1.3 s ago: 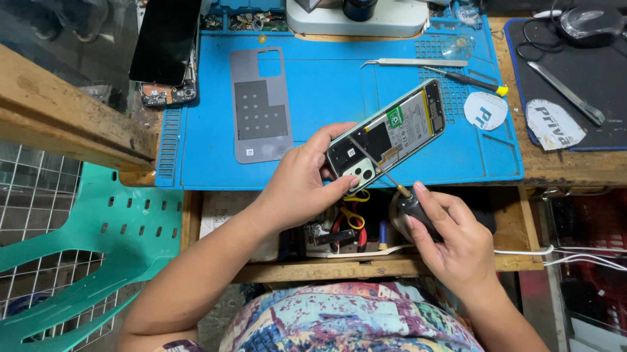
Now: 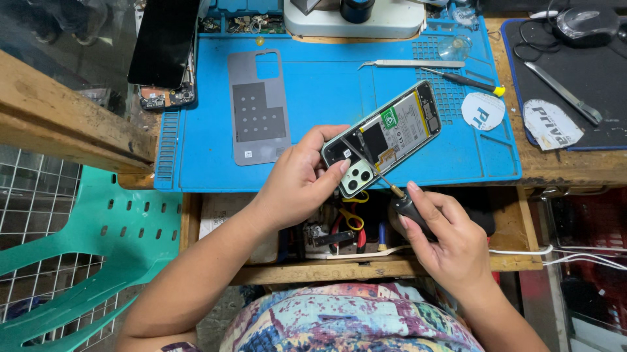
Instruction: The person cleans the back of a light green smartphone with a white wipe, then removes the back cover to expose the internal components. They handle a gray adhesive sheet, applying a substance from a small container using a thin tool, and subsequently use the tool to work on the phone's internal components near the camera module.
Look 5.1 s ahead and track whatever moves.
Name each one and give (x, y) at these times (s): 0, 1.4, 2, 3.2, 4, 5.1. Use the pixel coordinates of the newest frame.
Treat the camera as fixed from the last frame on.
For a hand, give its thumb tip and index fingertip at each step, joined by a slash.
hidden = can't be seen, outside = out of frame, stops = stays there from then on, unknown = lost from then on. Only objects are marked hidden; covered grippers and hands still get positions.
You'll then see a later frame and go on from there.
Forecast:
dark rotary tool with thin metal rod: (407, 206) (407, 207) (413, 204) (419, 203) (421, 203) (424, 203)
right hand: (404, 218)/(411, 184) (406, 221)/(415, 186) (410, 218)/(420, 183) (415, 215)/(425, 181) (417, 215)/(428, 181) (420, 215)/(431, 180)

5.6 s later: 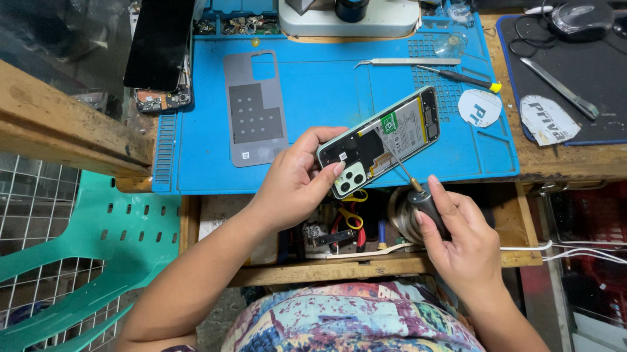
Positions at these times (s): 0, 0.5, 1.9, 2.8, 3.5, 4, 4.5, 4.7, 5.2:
dark rotary tool with thin metal rod: (423, 201) (430, 200) (447, 197) (458, 195) (467, 194) (468, 194) stops
right hand: (420, 214)/(430, 179) (427, 212)/(440, 177) (440, 210)/(456, 176) (451, 208)/(470, 171) (458, 206)/(480, 171) (460, 205)/(483, 170) stops

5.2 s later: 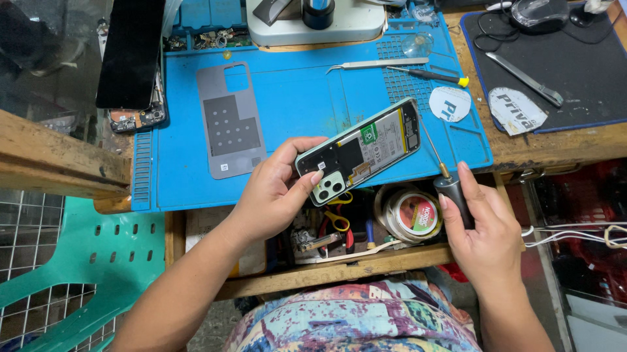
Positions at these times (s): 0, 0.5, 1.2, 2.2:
light green smartphone with open back: (358, 151) (358, 151) (357, 150) (379, 194)
dark rotary tool with thin metal rod: (450, 188) (452, 187) (452, 187) (413, 234)
left hand: (319, 175)/(326, 144) (319, 175)/(326, 144) (318, 174)/(326, 145) (354, 235)/(352, 196)
right hand: (443, 200)/(461, 164) (445, 199)/(463, 164) (445, 199)/(464, 164) (431, 235)/(407, 197)

